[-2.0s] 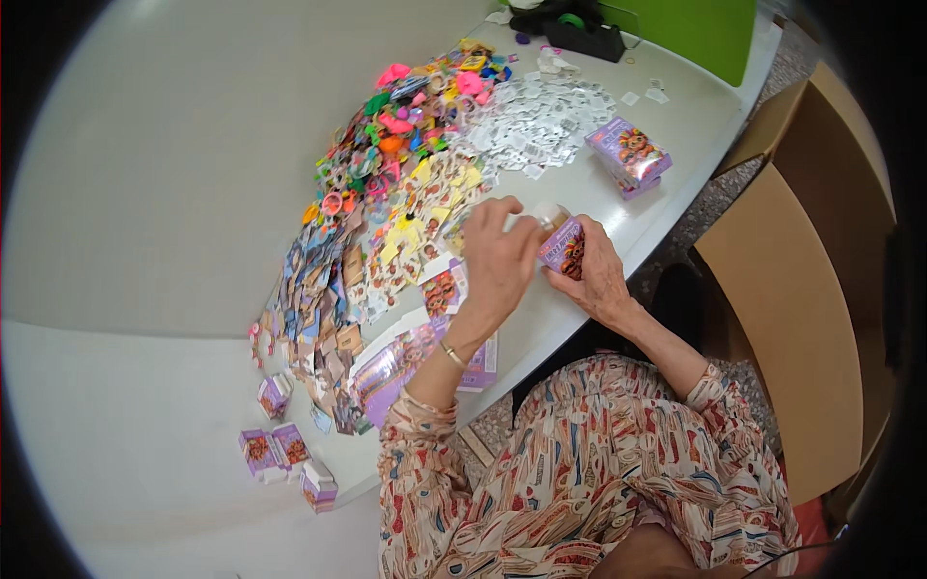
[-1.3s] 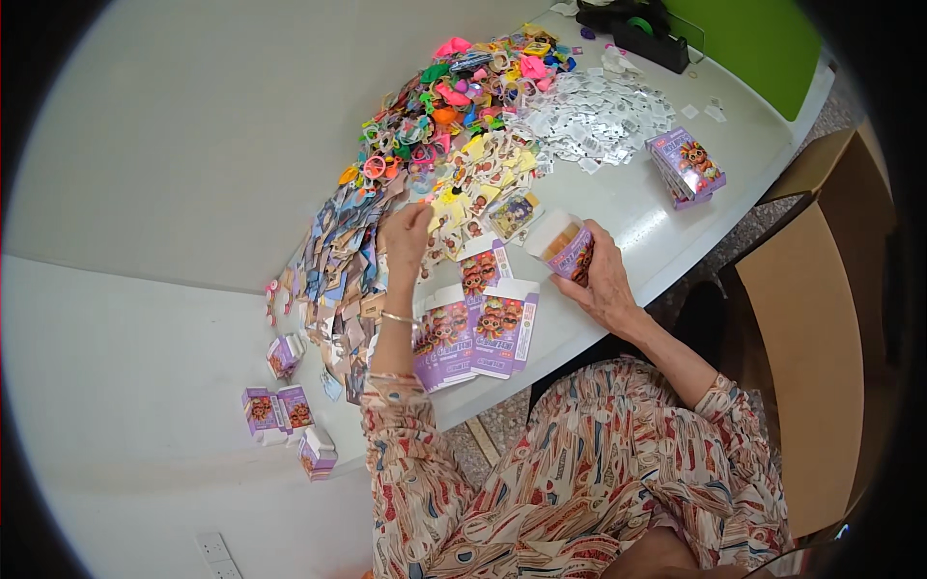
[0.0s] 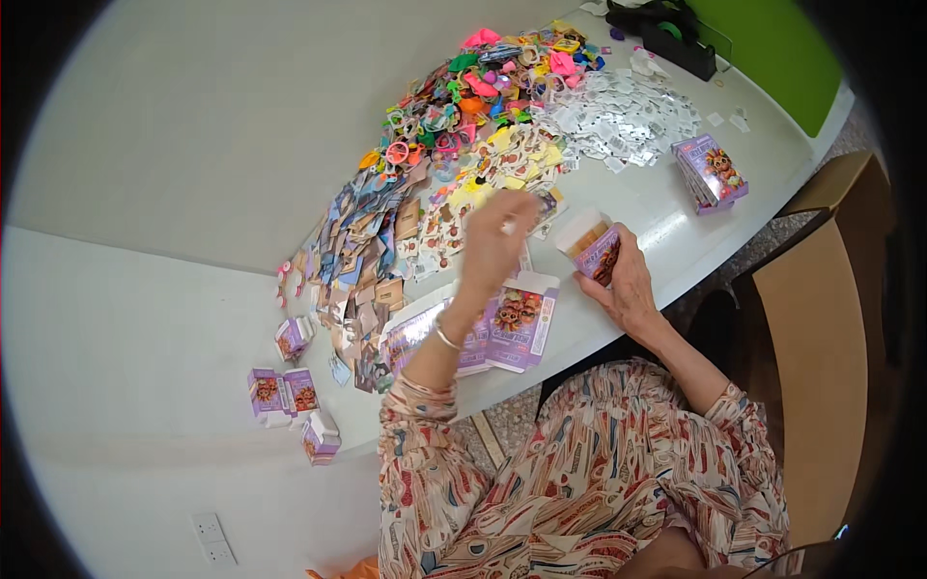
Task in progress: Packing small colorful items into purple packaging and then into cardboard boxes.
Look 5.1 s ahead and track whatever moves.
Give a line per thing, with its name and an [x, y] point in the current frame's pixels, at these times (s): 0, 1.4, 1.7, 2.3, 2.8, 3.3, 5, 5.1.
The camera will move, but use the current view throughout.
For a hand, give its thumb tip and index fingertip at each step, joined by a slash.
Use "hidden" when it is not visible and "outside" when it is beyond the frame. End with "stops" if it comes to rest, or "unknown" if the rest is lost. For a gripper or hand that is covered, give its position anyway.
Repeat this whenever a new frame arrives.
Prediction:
blue and purple plastic rings: hidden [450, 159] [518, 188] [556, 195] hidden hidden hidden hidden
left hand: [532, 210]/[528, 205] [440, 153]/[441, 153] [507, 175]/[516, 169] [570, 229]/[578, 223] [580, 247]/[593, 227] [567, 231]/[574, 214] [578, 231]/[580, 218] [580, 234]/[582, 221]

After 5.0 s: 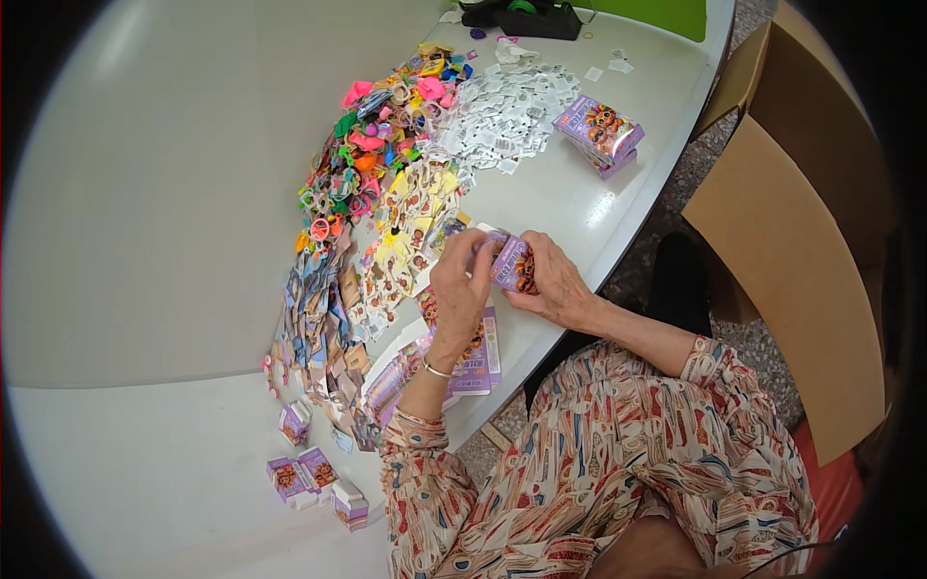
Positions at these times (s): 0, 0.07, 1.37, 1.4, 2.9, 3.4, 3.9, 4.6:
purple printed box: [513, 265] [514, 265] [521, 268] [522, 266] [538, 258] [544, 272] [551, 272] [552, 220]
left hand: [488, 248]/[485, 235] [491, 249]/[488, 237] [504, 273]/[496, 245] [506, 276]/[498, 246] [510, 268]/[516, 253] [518, 282]/[524, 267] [532, 289]/[532, 267] [526, 206]/[521, 193]
right hand: [513, 291]/[522, 237] [513, 291]/[522, 237] [522, 296]/[510, 241] [523, 295]/[514, 237] [533, 289]/[541, 218] [544, 300]/[541, 232] [547, 298]/[545, 231] [596, 166]/[639, 106]

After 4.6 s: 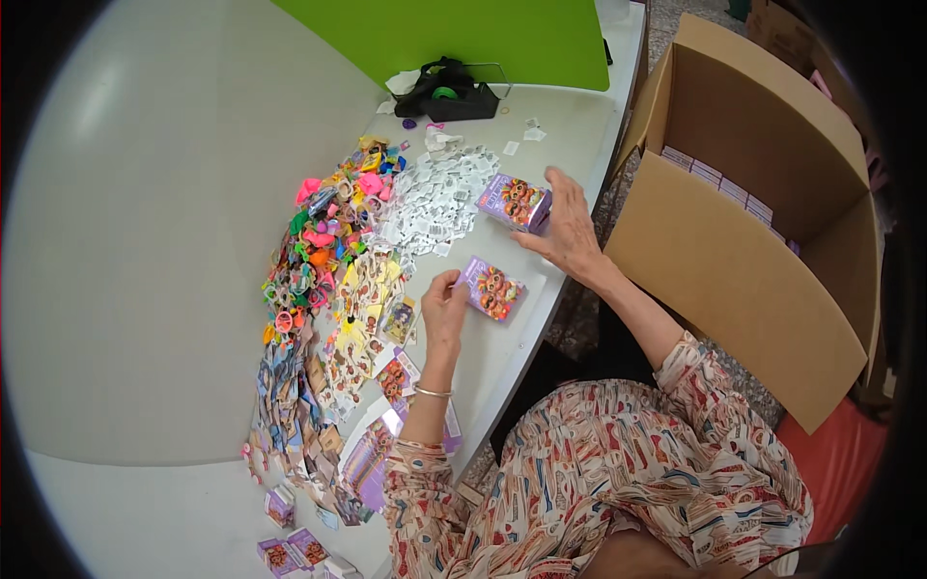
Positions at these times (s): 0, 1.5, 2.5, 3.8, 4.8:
purple printed box: [490, 289] [487, 303] [493, 289] [485, 241] [520, 189]
left hand: [465, 281]/[460, 270] [469, 316]/[463, 287] [484, 308]/[478, 290] [493, 257]/[484, 247] [495, 202]/[488, 195]
right hand: [521, 234]/[550, 172] [492, 339]/[478, 267] [491, 325]/[496, 253] [509, 238]/[510, 216] [526, 189]/[536, 167]

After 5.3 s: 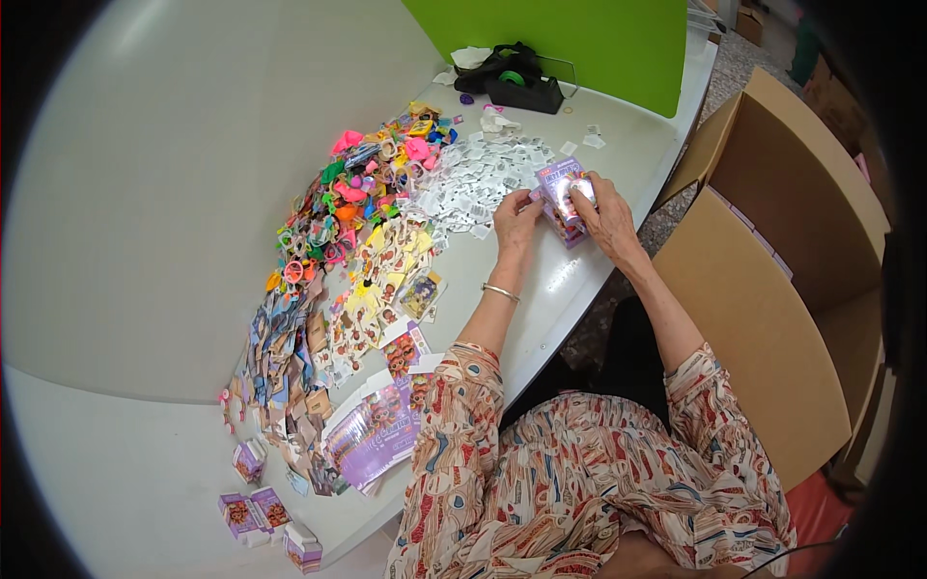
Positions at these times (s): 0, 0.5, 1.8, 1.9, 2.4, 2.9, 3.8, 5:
purple printed carton: hidden hidden [430, 399] [437, 397] [449, 390] [486, 338] [503, 351] [526, 364]
left hand: [536, 198]/[530, 190] [529, 195]/[533, 194] [438, 411]/[412, 382] [457, 411]/[424, 381] [431, 381]/[420, 365] [466, 353]/[472, 347] [486, 360]/[471, 334] [483, 357]/[488, 344]
right hand: [573, 193]/[588, 174] [574, 194]/[587, 175] [485, 382]/[479, 349] [486, 383]/[480, 352] [468, 393]/[467, 361] [483, 373]/[507, 298] [499, 373]/[506, 334] [517, 387]/[519, 351]

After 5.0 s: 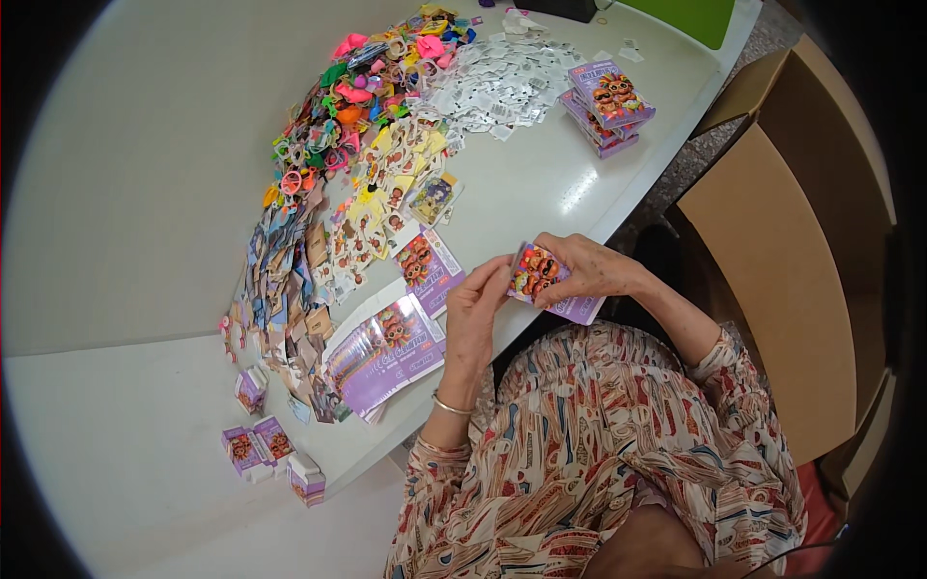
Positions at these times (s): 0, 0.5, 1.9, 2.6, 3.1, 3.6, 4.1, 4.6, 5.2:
purple printed carton: [552, 282] [558, 288] [534, 200] [525, 195] [529, 177] [533, 160] stops
purple printed carton: [429, 269] [429, 269] [429, 269] [429, 269] [429, 269] [438, 273] [476, 252] [510, 269] [524, 280]
yellow and blue picture card packet: [433, 198] [433, 198] [436, 188] [456, 201] hidden hidden hidden hidden hidden
left hand: [503, 271]/[508, 256] [512, 281]/[511, 263] [446, 209]/[412, 196] [454, 230]/[428, 195] [458, 248]/[428, 201] [437, 270]/[412, 237] [452, 243]/[441, 226] [483, 265]/[474, 236] [512, 291]/[499, 239]
right hand: [540, 307]/[542, 266] [543, 314]/[541, 270] [547, 236]/[553, 170] [551, 222]/[545, 171] [544, 213]/[544, 161] [484, 282]/[488, 228] [478, 283]/[497, 222] [503, 295]/[510, 243] [523, 309]/[523, 259]

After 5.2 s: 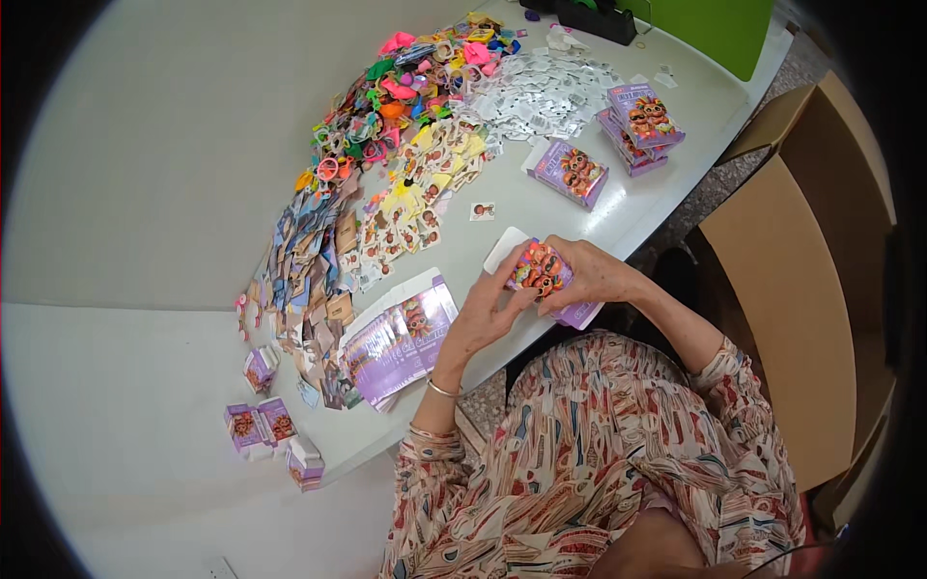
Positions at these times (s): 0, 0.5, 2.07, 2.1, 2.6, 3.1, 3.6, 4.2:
purple printed carton: [552, 281] [557, 281] [545, 249] stops
purple printed carton: [420, 320] [420, 320] [490, 289] [492, 288] [517, 291] [531, 308] [539, 301] [538, 309]
left hand: [536, 295]/[528, 244] [515, 263]/[520, 251] [478, 266]/[469, 273] [478, 267]/[470, 273] [488, 290]/[482, 265] [509, 325]/[497, 263] [505, 298]/[491, 266] [491, 287]/[495, 276]
right hand: [545, 313]/[548, 266] [548, 317]/[555, 262] [484, 328]/[509, 256] [486, 325]/[510, 255] [507, 311]/[511, 265] [521, 307]/[509, 291] [528, 271]/[531, 272] [529, 279]/[535, 283]

